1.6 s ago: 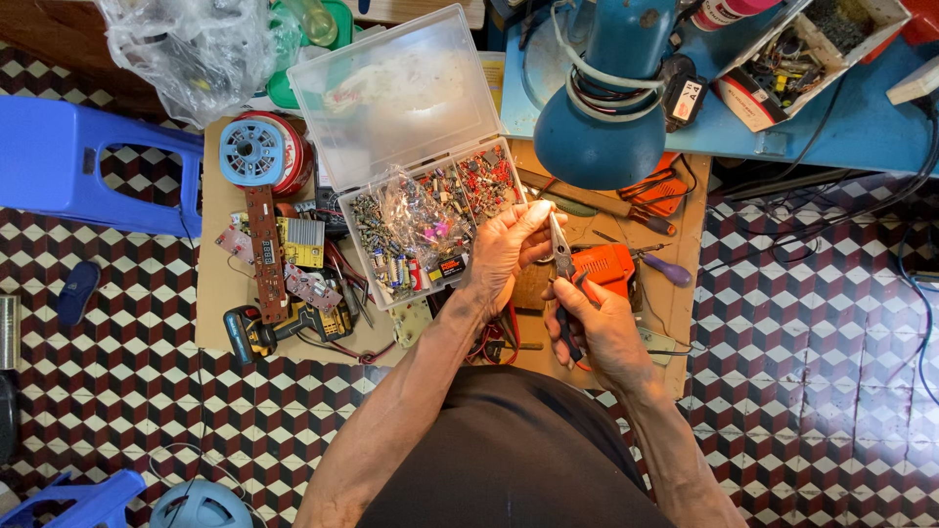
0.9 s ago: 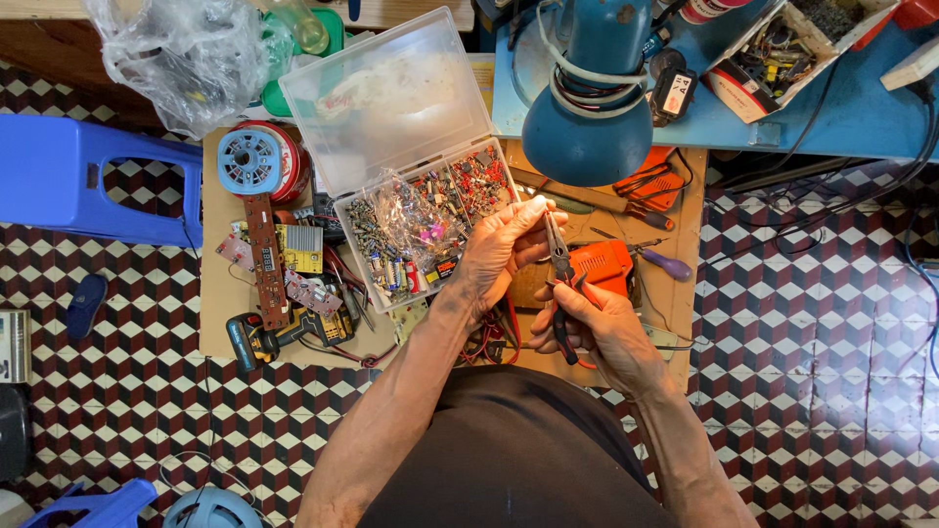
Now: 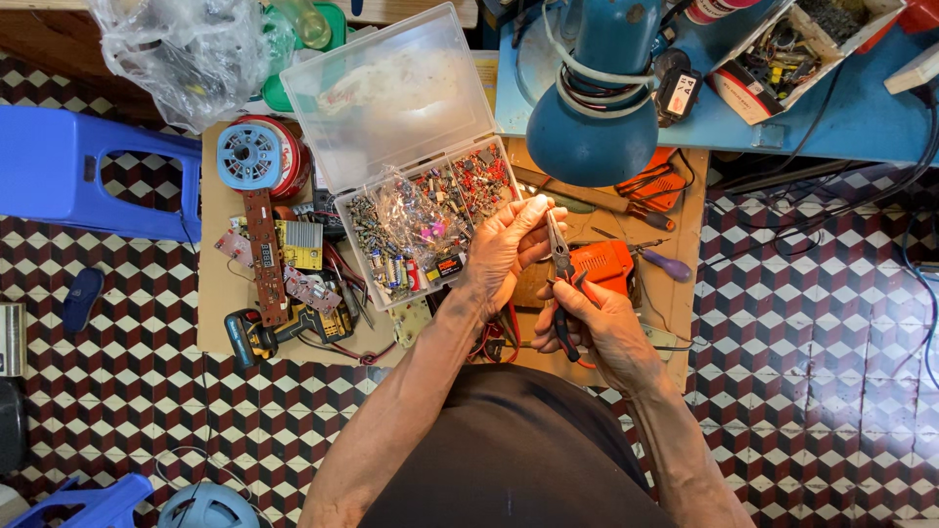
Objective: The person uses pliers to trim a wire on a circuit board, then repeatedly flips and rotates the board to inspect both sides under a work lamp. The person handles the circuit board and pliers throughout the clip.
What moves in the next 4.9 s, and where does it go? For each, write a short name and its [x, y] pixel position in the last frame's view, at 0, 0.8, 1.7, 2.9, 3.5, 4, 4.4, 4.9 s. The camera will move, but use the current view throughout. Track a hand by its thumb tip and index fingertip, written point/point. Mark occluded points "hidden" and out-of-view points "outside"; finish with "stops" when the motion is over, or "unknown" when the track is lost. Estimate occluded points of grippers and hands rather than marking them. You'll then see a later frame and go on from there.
left hand: [534, 204]/[547, 203] [533, 203]/[547, 208] [532, 208]/[548, 212] [531, 213]/[544, 223] [529, 212]/[543, 223] [531, 212]/[547, 219] [528, 213]/[544, 215] [522, 211]/[539, 217]

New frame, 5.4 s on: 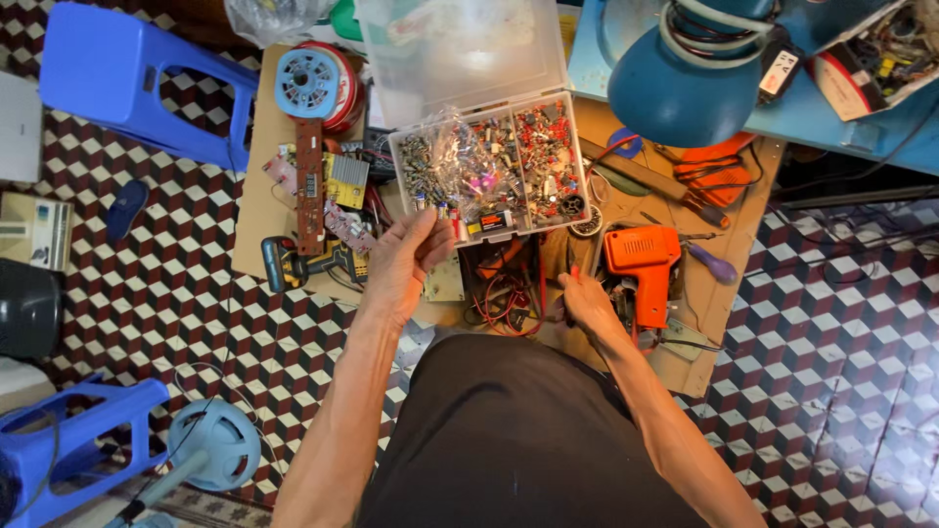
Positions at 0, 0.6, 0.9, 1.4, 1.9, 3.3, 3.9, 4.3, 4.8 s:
needle-nose pliers: [572, 276] [535, 273] stops
clear plastic parts box: [477, 120] [457, 114] [448, 131] [425, 161] [409, 147] [484, 42] [522, 57] [470, 47] [470, 47]
left hand: [425, 215]/[434, 214] [377, 214]/[389, 217] [369, 86]/[376, 90] [393, 169]/[408, 174] [380, 186]/[388, 184] [307, 191]/[327, 198] [310, 202]/[328, 208] [364, 189]/[385, 196] [391, 217]/[413, 224]
right hand: [563, 273]/[561, 294] [560, 240]/[546, 240] [559, 234]/[537, 244] [601, 264]/[555, 248] [508, 210]/[523, 210] [523, 77]/[522, 87] [548, 81]/[540, 81] [386, 191]/[394, 184] [385, 217]/[388, 203]

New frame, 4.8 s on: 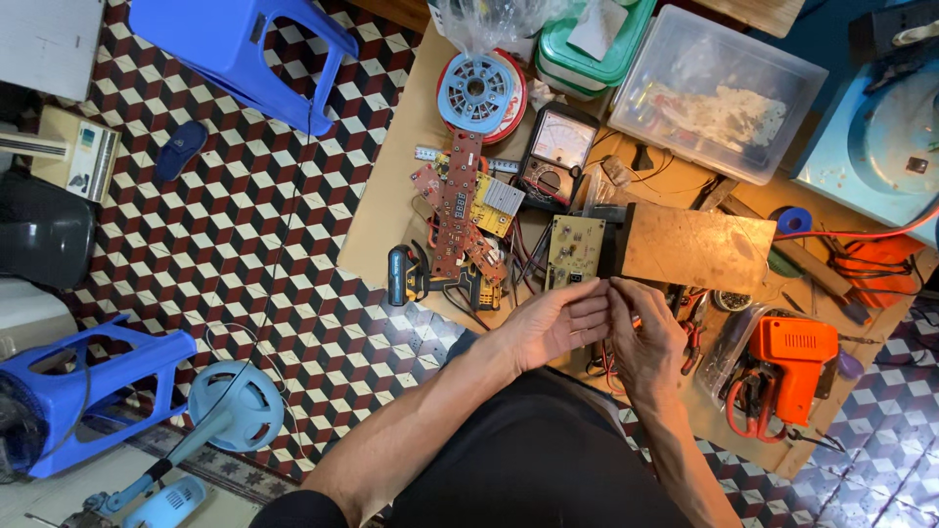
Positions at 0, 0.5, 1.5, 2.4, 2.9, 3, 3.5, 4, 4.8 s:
green and tan circuit board with display: [572, 271] [561, 284] [638, 309] [737, 314] [764, 311] [765, 313] [802, 337] [776, 338] [799, 342]
left hand: [590, 278]/[607, 287] [549, 290]/[536, 286] [619, 319]/[610, 284] [730, 305]/[734, 294] [781, 294]/[771, 290] [780, 300]/[771, 294] [774, 375]/[823, 339] [793, 373]/[845, 352] [797, 389]/[855, 370]
right hand: [614, 294]/[619, 279] [745, 335]/[746, 331] [752, 367]/[742, 353] [794, 333]/[783, 324] [801, 323]/[793, 314] [799, 324]/[791, 315] [785, 326]/[761, 311] [809, 326]/[772, 287] [820, 327]/[803, 308]

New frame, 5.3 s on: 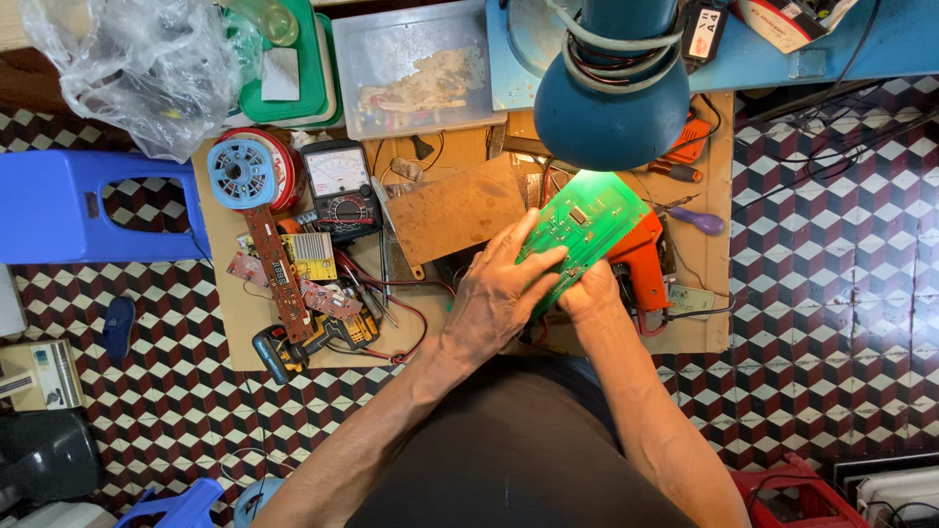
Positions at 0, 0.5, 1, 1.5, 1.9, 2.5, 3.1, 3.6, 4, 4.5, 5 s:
green and tan circuit board with display: [565, 249] [544, 259] [532, 226] [532, 229] [530, 226] [528, 229] [530, 231] [523, 226] [507, 207] stops
left hand: [557, 283]/[563, 246] [521, 249]/[529, 235] [509, 240]/[505, 228] [508, 242]/[505, 231] [506, 242]/[505, 230] [497, 227]/[507, 231] [499, 228]/[510, 231] [487, 224]/[501, 225] [475, 220]/[487, 221] [480, 226]/[490, 218] [493, 239]/[493, 222]
right hand: [580, 216]/[559, 209] [568, 203]/[550, 202] [602, 215]/[592, 210] [597, 212]/[588, 209] [598, 206]/[588, 203] [593, 206]/[587, 205] [592, 208]/[584, 205] [631, 199]/[624, 194] [623, 211]/[614, 204] stops

